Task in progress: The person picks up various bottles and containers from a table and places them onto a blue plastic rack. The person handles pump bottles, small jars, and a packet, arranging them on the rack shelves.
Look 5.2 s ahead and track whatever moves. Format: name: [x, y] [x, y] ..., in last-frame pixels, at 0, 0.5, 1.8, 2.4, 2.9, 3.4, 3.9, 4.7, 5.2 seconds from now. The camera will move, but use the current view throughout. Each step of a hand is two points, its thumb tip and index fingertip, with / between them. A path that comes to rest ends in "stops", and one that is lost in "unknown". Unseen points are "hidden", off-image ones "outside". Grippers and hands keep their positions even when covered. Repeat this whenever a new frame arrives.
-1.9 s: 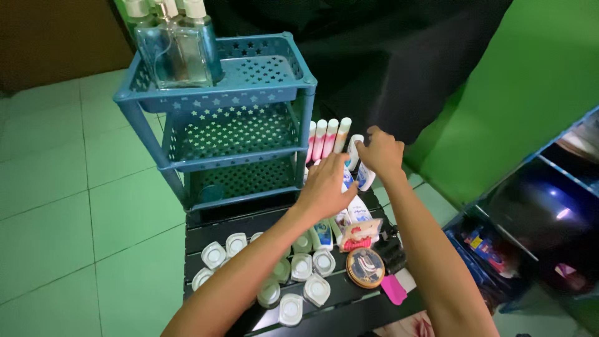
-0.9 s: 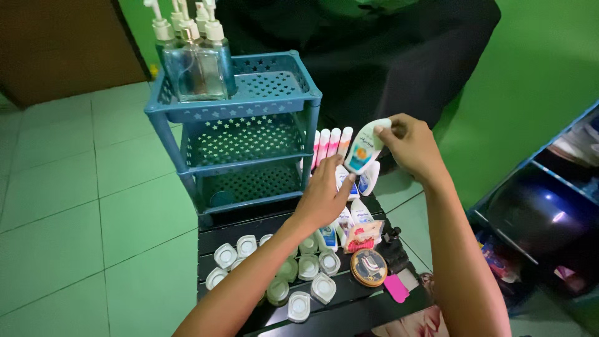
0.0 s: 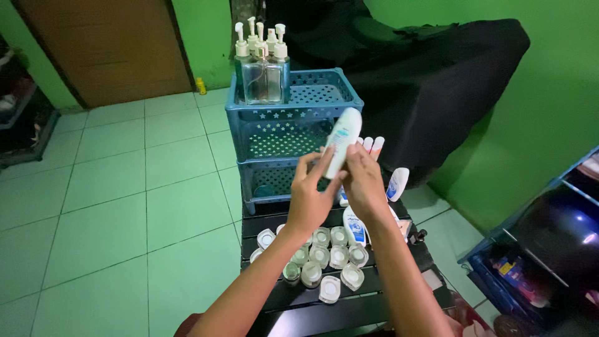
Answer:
white lotion bottle with teal and orange label: [342, 142] [341, 147] [317, 123] [302, 62] [296, 74] stops
left hand: [342, 177]/[334, 149] [343, 180]/[322, 143] [309, 137]/[314, 118] [280, 106]/[280, 96] [283, 112]/[276, 108] [284, 111]/[275, 115] [285, 111]/[276, 113] [285, 109]/[276, 117] [285, 110]/[275, 119]
right hand: [351, 148]/[337, 141] [363, 147]/[344, 140] [313, 152]/[325, 120] [297, 82]/[303, 58] [292, 93]/[294, 72] [292, 99]/[288, 86] [290, 96]/[303, 85] [298, 92]/[301, 84] [297, 94]/[297, 90]

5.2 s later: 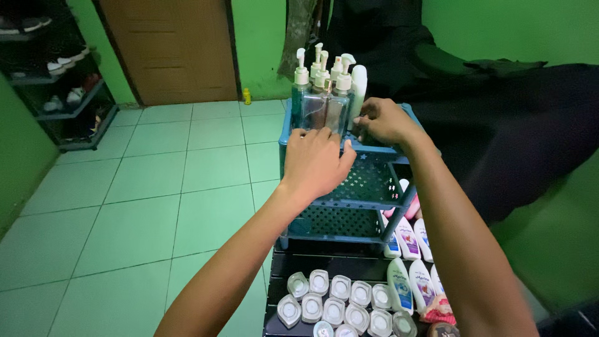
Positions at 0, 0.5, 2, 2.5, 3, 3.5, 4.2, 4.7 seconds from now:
white lotion bottle with teal and orange label: [358, 95] [358, 95] [360, 119] stops
left hand: [348, 144]/[334, 152] [350, 144]/[335, 148] [320, 274]/[310, 247] [316, 312]/[305, 281] outside/[317, 306] outside/[317, 309] outside/[311, 302] [319, 330]/[305, 289]
right hand: [357, 122]/[356, 116] [357, 122]/[355, 116] [371, 290]/[379, 273] [380, 326]/[393, 309] outside outside/[400, 332] outside/[382, 326] outside/[372, 312]

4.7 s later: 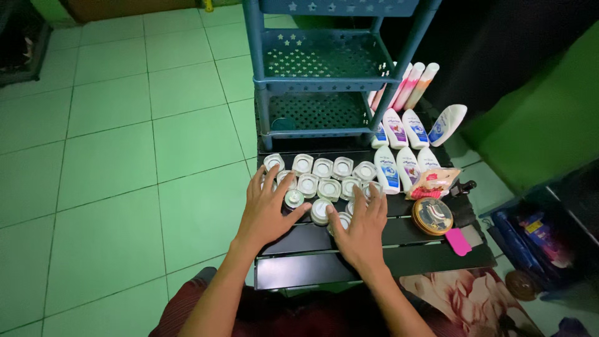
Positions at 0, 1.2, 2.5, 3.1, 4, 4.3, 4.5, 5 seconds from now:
bunch of small white-lidded jars: [324, 188] [320, 177] stops
left hand: [308, 207]/[292, 174] [307, 195]/[292, 162] [273, 150]/[255, 131] [276, 151]/[255, 130] [277, 153]/[256, 134] [284, 157]/[265, 141] [301, 160]/[284, 142] [390, 185]/[378, 156]
right hand: [329, 211]/[357, 187] [337, 190]/[349, 172] [284, 134]/[290, 127] [305, 112]/[310, 110] [324, 126]/[342, 127] [359, 159]/[369, 146] [395, 167]/[404, 157] [450, 179]/[459, 172]

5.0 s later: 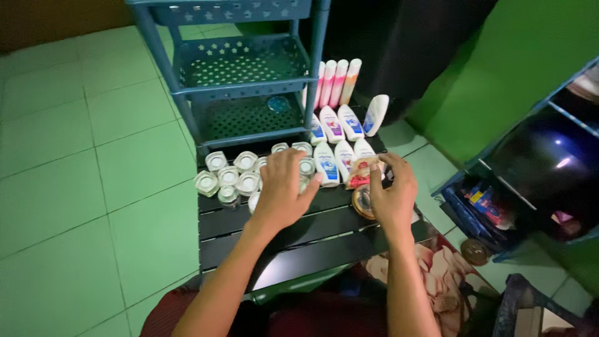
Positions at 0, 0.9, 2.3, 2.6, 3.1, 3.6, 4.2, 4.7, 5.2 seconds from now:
cream and red packet: [363, 172] [370, 170] [269, 151] [271, 151] [265, 140] [262, 151] [266, 152] [274, 149] [279, 150]
left hand: [318, 180]/[303, 154] [357, 165]/[356, 163] [260, 170]/[262, 168] [262, 170]/[265, 169] [273, 171]/[255, 148] [244, 159]/[262, 154] [243, 160]/[263, 156] [259, 167]/[265, 167] [263, 169]/[270, 166]
right hand: [374, 167]/[382, 158] [388, 166]/[397, 155] [279, 167]/[277, 168] [279, 169]/[277, 169] [278, 168]/[282, 157] [282, 167]/[285, 159] [290, 166]/[282, 165] [294, 163]/[287, 163] [294, 163]/[289, 160]

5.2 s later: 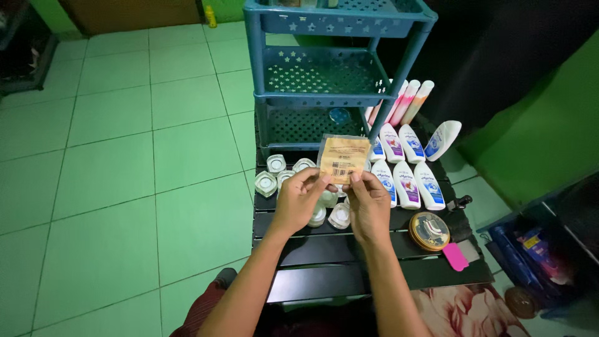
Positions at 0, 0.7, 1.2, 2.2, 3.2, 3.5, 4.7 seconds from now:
cream and red packet: [343, 160] [345, 156] [345, 166] [329, 68] [295, 65] [294, 64] [286, 44]
left hand: [327, 178]/[333, 176] [337, 191]/[342, 170] [319, 169]/[318, 163] [250, 115]/[252, 111] [250, 103]/[251, 97] [252, 105]/[254, 100] [305, 147]/[293, 144]
right hand: [357, 176]/[351, 172] [347, 174]/[342, 168] [364, 166]/[343, 160] [351, 65]/[336, 66] [317, 43]/[311, 30] [312, 45]/[308, 33] [362, 160]/[367, 150]

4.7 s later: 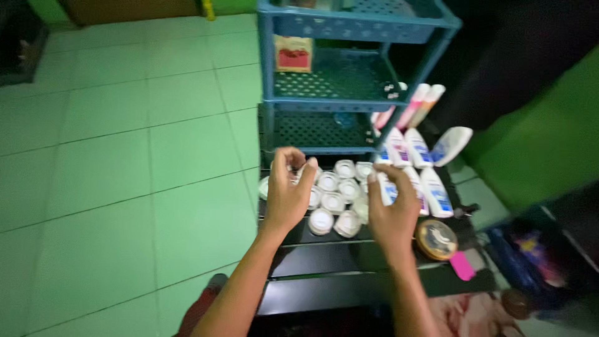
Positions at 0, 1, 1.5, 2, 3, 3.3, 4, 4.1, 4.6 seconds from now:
pink fine-tooth comb: [469, 271] [469, 271] [469, 271] [469, 271] [462, 269] [469, 273] [467, 266] [471, 267] [479, 239]
left hand: [314, 162]/[302, 158] [418, 236]/[403, 239] [431, 250]/[427, 243] [431, 249]/[426, 244] [433, 253]/[428, 245] [434, 251]/[429, 245] [436, 252]/[431, 246] [436, 252]/[430, 246] [425, 244]/[421, 237]
right hand: [373, 177]/[379, 167] [486, 236]/[485, 242] [486, 250]/[487, 241] [473, 241]/[472, 251] [474, 262]/[478, 266] [476, 264]/[497, 275] [447, 272]/[475, 281] [451, 273]/[476, 284] [479, 244]/[474, 245]

